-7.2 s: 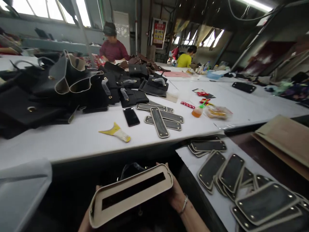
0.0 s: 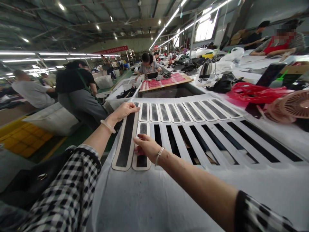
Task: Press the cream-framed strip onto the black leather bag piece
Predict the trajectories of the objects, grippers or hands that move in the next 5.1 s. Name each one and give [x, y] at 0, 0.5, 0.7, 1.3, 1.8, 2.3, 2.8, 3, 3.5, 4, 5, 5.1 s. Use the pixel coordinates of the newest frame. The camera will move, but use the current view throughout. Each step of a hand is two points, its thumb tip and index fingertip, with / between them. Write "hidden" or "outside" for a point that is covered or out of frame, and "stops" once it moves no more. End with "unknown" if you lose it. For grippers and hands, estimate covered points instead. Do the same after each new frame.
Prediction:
cream-framed black strip: [126, 138] [145, 110] [182, 99] hidden hidden hidden hidden hidden hidden hidden hidden hidden
left hand: [141, 109]/[134, 111] [126, 119]/[122, 118] [134, 119]/[133, 117] unknown
right hand: [133, 139]/[133, 138] [148, 110]/[148, 113] [182, 101]/[182, 103] unknown

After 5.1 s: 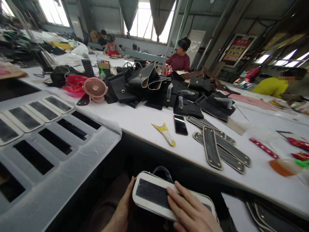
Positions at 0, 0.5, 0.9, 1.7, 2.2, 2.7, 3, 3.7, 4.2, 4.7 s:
cream-framed black strip: [172, 200] [172, 203] [172, 202] [171, 200] [172, 194] [170, 193] [163, 190] [160, 188] [160, 188] [162, 191]
black leather bag piece: [165, 220] [164, 224] [164, 222] [172, 180] [172, 177] [172, 177] [168, 174] [159, 173] [159, 172] [161, 170]
left hand: [136, 176]/[149, 180] [137, 177]/[148, 181] [151, 177]/[153, 168] [161, 166]/[155, 174] [162, 165]/[155, 172] [159, 167]/[156, 172] [158, 168]/[156, 172] [141, 165]/[148, 177] stops
right hand: [177, 216]/[167, 200] [170, 229]/[167, 207] [172, 231]/[166, 206] [173, 210]/[166, 203] [170, 195]/[168, 189] [161, 191]/[158, 178] [147, 195]/[149, 174] [156, 185]/[150, 172] [155, 186]/[150, 174] [156, 185]/[150, 174]

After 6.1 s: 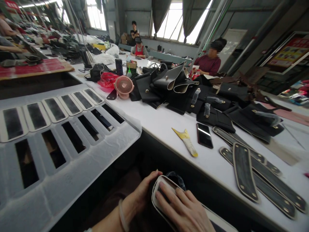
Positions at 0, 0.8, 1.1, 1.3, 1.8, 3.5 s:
cream-framed black strip: [189, 213] [197, 218] [201, 220] [201, 220] [202, 220] [197, 215]
black leather bag piece: [179, 185] [180, 230] outside outside outside [191, 197]
left hand: [157, 171]/[161, 175] [159, 171]/[164, 178] [154, 172]/[157, 171] [161, 189]/[160, 181] [160, 188]/[159, 190] outside
right hand: [170, 211]/[157, 193] [162, 212]/[156, 192] [167, 209]/[158, 194] [172, 209]/[160, 191] [171, 205]/[167, 199] [230, 226]/[216, 221]

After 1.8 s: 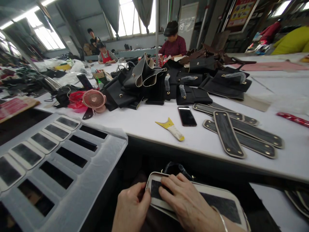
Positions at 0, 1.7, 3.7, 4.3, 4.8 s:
cream-framed black strip: [196, 201] [192, 198] [192, 204] [193, 204] [189, 205]
black leather bag piece: [186, 220] [187, 181] [199, 223] [202, 228] [199, 229]
left hand: [151, 189]/[152, 191] [219, 224]/[232, 218] [228, 192]/[245, 198] [228, 192]/[242, 207] [229, 197]/[244, 212]
right hand: [165, 201]/[160, 196] [226, 190]/[215, 191] [242, 221]/[235, 214] [239, 221]/[234, 214] [240, 228]/[235, 214]

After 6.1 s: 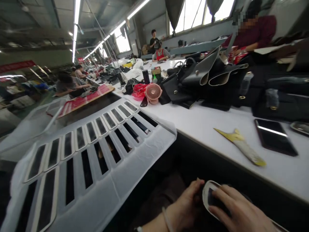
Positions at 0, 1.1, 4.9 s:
cream-framed black strip: [239, 215] outside outside
black leather bag piece: [232, 224] outside outside
left hand: [199, 181]/[208, 187] [201, 186]/[209, 184] outside
right hand: [212, 204]/[209, 199] [213, 210]/[206, 201] outside

